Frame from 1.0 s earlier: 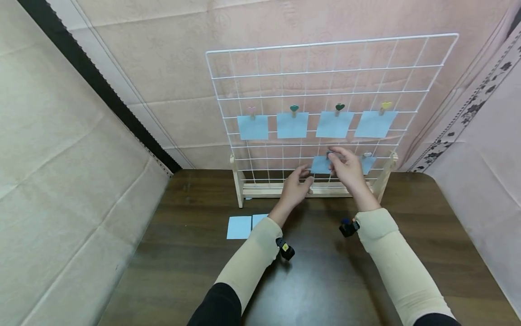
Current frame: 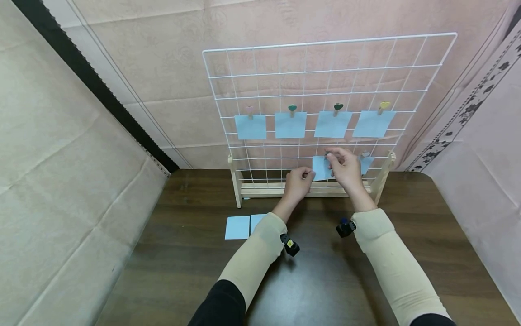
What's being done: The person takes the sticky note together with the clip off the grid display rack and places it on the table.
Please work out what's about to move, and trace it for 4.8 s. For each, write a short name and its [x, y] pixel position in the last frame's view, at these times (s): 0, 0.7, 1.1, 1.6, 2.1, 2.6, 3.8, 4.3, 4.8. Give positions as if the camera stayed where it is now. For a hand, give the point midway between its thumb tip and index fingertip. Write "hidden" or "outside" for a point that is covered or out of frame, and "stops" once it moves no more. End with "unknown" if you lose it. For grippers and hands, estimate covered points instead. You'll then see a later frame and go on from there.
light blue sticky note: [323, 168] [323, 171] [318, 172] [314, 175] [310, 176] [307, 181] [302, 191] [300, 197] [295, 202]
teal heart clip: [328, 158] [332, 160] [334, 160] [339, 162] [341, 164] [344, 169] [348, 180] [350, 185] [353, 190]
left hand: [313, 172] [311, 175] [306, 177] [302, 180] [299, 183] [295, 187] [291, 198] [288, 202] [284, 206]
right hand: [324, 151] [329, 149] [333, 150] [337, 154] [340, 157] [343, 162] [348, 175] [350, 179] [353, 185]

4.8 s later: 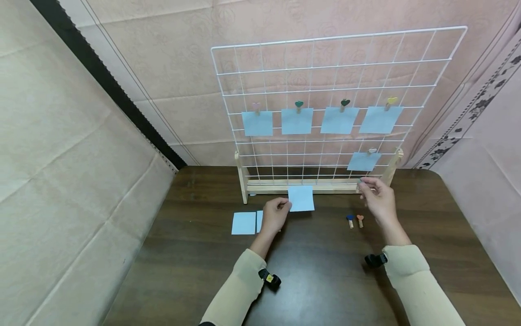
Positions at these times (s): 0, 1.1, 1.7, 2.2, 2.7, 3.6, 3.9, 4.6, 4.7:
light blue sticky note: [301, 198] [299, 205] [300, 207] [300, 209] [298, 215] stops
teal heart clip: [359, 187] [361, 196] [362, 199] [363, 202] [362, 207] [362, 211] [364, 213] [367, 218] [367, 218]
left hand: [290, 202] [288, 209] [288, 211] [288, 213] [286, 216] [286, 218] [286, 217] [283, 223] [282, 222]
right hand: [360, 181] [362, 190] [362, 194] [363, 197] [362, 200] [361, 205] [363, 207] [365, 213] [365, 214]

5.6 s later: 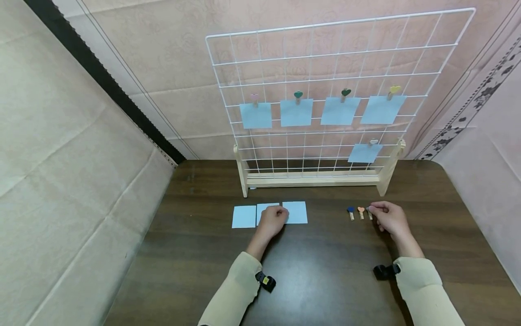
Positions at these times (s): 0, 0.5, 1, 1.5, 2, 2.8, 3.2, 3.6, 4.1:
left hand: [286, 214] [290, 214] [298, 207] [307, 195] [320, 185] [336, 173] [343, 168] [349, 161] [352, 158]
right hand: [368, 206] [368, 205] [367, 199] [372, 183] [378, 164] [381, 144] [378, 139] stops

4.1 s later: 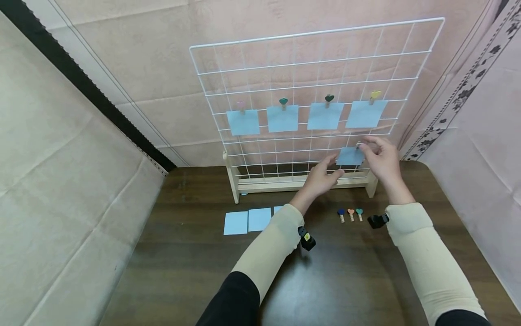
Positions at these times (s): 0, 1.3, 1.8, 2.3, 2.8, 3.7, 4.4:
light blue sticky note: [351, 157] [354, 159] [353, 159] [351, 161] [347, 164] [339, 173] [331, 183]
white heart clip: [359, 146] [359, 146] [359, 146] [360, 146] [360, 147] [367, 158] [365, 169]
left hand: [340, 161] [343, 164] [342, 165] [340, 167] [335, 169] [326, 177] [319, 187]
right hand: [360, 140] [355, 143] [356, 142] [357, 142] [358, 142] [365, 152] [363, 163]

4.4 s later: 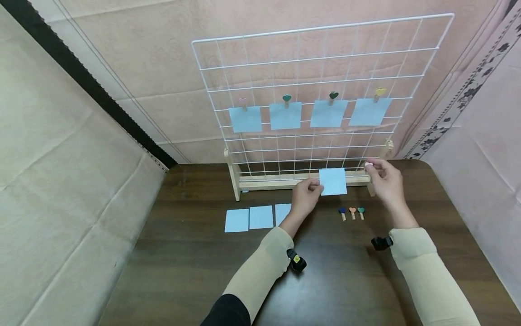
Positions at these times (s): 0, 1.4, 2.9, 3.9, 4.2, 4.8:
light blue sticky note: [333, 181] [327, 194] [320, 207] [318, 211] stops
white heart clip: [368, 168] [365, 185] [368, 202] [368, 210] stops
left hand: [321, 185] [315, 197] [309, 206] [308, 210] [308, 211] [302, 214]
right hand: [366, 161] [365, 180] [366, 197] [368, 206] stops

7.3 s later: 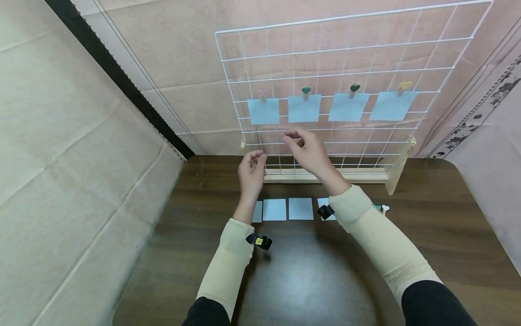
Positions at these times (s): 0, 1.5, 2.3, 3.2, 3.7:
left hand: [263, 153] [251, 129] [249, 124] [250, 121] [251, 118]
right hand: [281, 136] [268, 101] [262, 95] [258, 90] [257, 92]

